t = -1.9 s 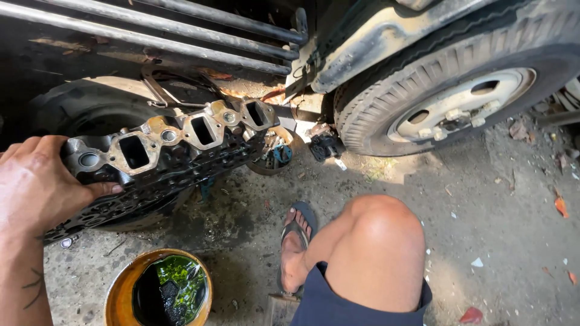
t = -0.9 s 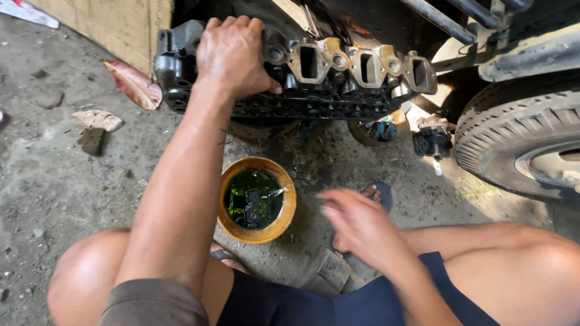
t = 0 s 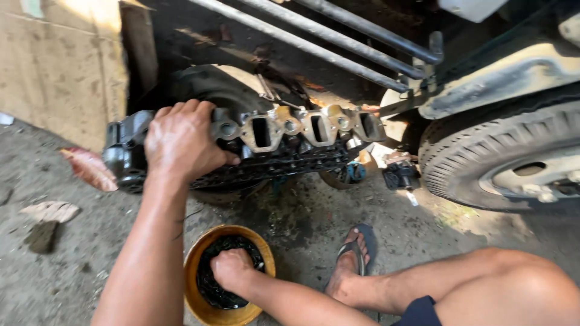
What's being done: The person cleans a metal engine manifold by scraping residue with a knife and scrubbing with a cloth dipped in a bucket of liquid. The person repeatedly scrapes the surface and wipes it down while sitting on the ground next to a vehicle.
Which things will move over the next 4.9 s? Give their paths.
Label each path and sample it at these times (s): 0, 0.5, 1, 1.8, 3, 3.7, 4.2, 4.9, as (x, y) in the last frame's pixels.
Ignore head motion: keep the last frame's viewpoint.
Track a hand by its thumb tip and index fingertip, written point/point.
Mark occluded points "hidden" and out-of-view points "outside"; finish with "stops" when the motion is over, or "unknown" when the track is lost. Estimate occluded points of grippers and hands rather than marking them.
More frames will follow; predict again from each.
left hand: (239, 161)/(210, 115) (240, 161)/(212, 115) (239, 160)/(210, 116) (160, 98)/(165, 68) (122, 115)/(133, 120) (125, 113)/(132, 115) (124, 109)/(135, 116) (125, 108)/(132, 110)
right hand: (227, 273)/(224, 275) (227, 288)/(226, 288) (216, 281)/(215, 272) (241, 119)/(243, 111) (225, 275)/(220, 262) (228, 266)/(218, 253) (231, 272)/(233, 267) (228, 285)/(230, 277)

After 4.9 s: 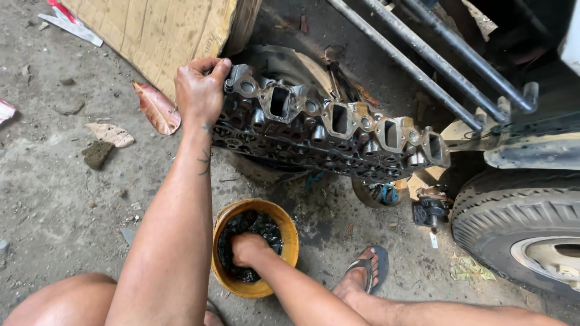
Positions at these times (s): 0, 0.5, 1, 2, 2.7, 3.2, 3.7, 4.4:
metal engine cylinder head: (324, 129) (323, 132) (328, 131) (334, 130) (333, 132) (335, 136) (332, 134) (330, 131)
right hand: (239, 259)/(242, 253) (241, 272)/(239, 267) (242, 245)/(252, 245) (248, 261)/(253, 259) (244, 263)/(243, 259) (250, 240)/(249, 245) (253, 238)/(255, 223) (263, 209)/(253, 203)

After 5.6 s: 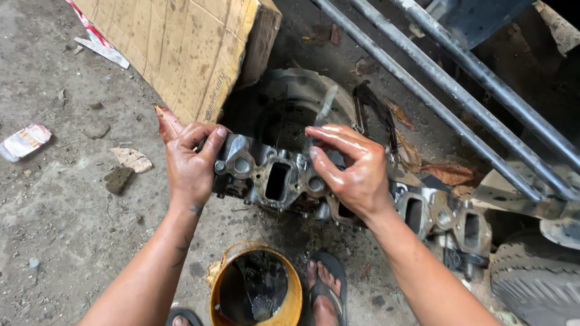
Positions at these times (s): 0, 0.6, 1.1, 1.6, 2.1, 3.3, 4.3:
metal engine cylinder head: (331, 195) (341, 187) (346, 182) (337, 192) (334, 187) (325, 194) (326, 193)
thin metal knife blade: (324, 113) (330, 114) (337, 116) (336, 141) (339, 141) (314, 152) (317, 145)
left hand: (224, 131)/(228, 138) (248, 141)/(247, 120) (269, 142)/(249, 124) (239, 128)/(245, 139) (242, 124)/(241, 141) (241, 130)/(242, 143) (240, 132)/(241, 144)
right hand: (313, 149)/(310, 135) (326, 127)/(344, 90) (323, 135)/(357, 87) (328, 149)/(362, 121) (323, 151)/(359, 128) (308, 161)/(338, 126) (304, 162)/(327, 121)

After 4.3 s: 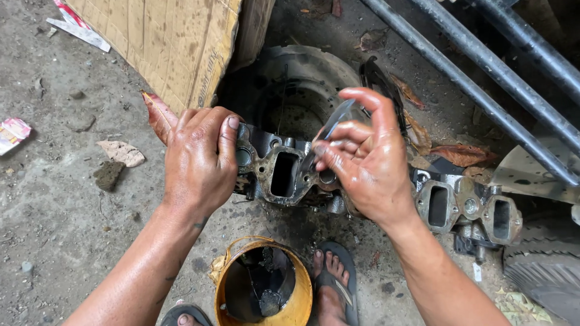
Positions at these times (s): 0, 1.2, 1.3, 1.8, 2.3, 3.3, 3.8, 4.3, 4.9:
thin metal knife blade: (325, 133) (319, 153) (327, 142) (332, 154) (332, 158) (348, 150) (348, 150) (354, 137) (334, 129)
right hand: (311, 154)/(338, 104) (310, 164)/(337, 116) (312, 163)/(341, 113) (322, 167)/(356, 124) (322, 167)/(358, 131) (332, 163)/(371, 131) (333, 164)/(370, 133) (340, 144)/(380, 117) (322, 138)/(355, 103)

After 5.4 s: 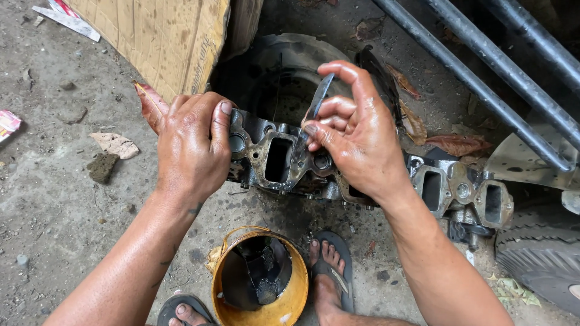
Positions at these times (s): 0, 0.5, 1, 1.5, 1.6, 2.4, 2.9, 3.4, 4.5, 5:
metal engine cylinder head: (337, 177) (338, 178) (338, 178) (337, 177) (338, 176) (334, 175) (332, 170) (329, 169) (324, 169) (323, 169)
thin metal knife blade: (314, 109) (312, 114) (323, 105) (334, 115) (340, 113) (333, 137) (332, 168) (310, 168) (298, 185) (294, 188)
right hand: (305, 121)/(326, 72) (307, 122)/(329, 73) (310, 118)/(335, 75) (320, 126)/(352, 87) (328, 122)/(362, 88) (317, 150)/(353, 116) (321, 171)/(332, 162) (316, 178)/(314, 163) (310, 201)/(304, 186) (305, 203)/(300, 190)

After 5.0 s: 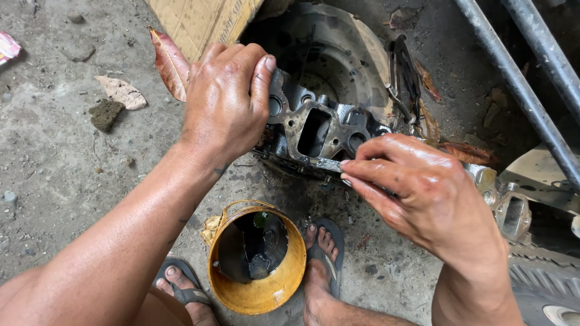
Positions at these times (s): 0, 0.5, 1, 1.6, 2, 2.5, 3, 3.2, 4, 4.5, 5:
thin metal knife blade: (333, 166) (326, 166) (342, 163) (324, 165) (326, 165) (322, 165) (313, 165) (309, 163) (345, 113) (375, 111) (360, 73)
right hand: (342, 184)/(340, 169) (340, 183)/(336, 169) (352, 177)/(351, 165) (337, 180)/(338, 165) (334, 183)/(330, 170) (331, 181)/(327, 168) (323, 181)/(319, 167) (321, 182)/(317, 167) (356, 128)/(340, 114) (366, 127)/(357, 86) (337, 88)/(340, 80)

